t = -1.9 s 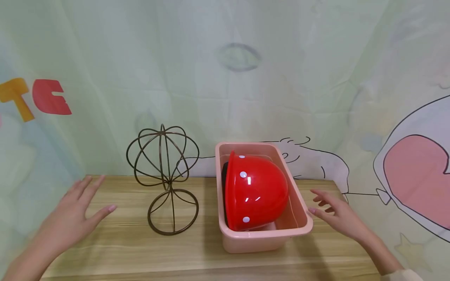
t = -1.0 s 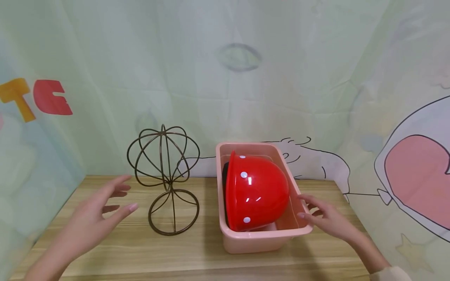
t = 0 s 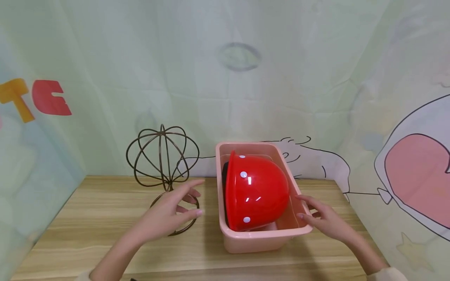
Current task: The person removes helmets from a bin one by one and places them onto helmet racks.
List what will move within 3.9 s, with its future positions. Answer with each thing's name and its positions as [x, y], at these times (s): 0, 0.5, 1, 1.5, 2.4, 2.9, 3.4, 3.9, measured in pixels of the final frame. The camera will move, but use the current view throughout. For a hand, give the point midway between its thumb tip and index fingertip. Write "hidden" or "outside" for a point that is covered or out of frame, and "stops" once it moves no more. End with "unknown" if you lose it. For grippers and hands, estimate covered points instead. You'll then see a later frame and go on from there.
red hard hat: [257, 191] [257, 191] [256, 191] [256, 191] [255, 190] [253, 191] [251, 189] [252, 182]
left hand: [198, 195] [224, 188] [229, 187] [230, 188] [228, 186] [223, 180] [219, 174] [215, 165]

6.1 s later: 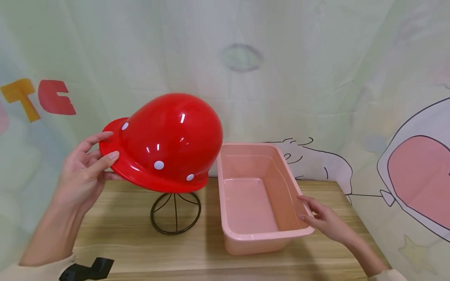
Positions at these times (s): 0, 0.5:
left hand: [109, 144] [98, 152]

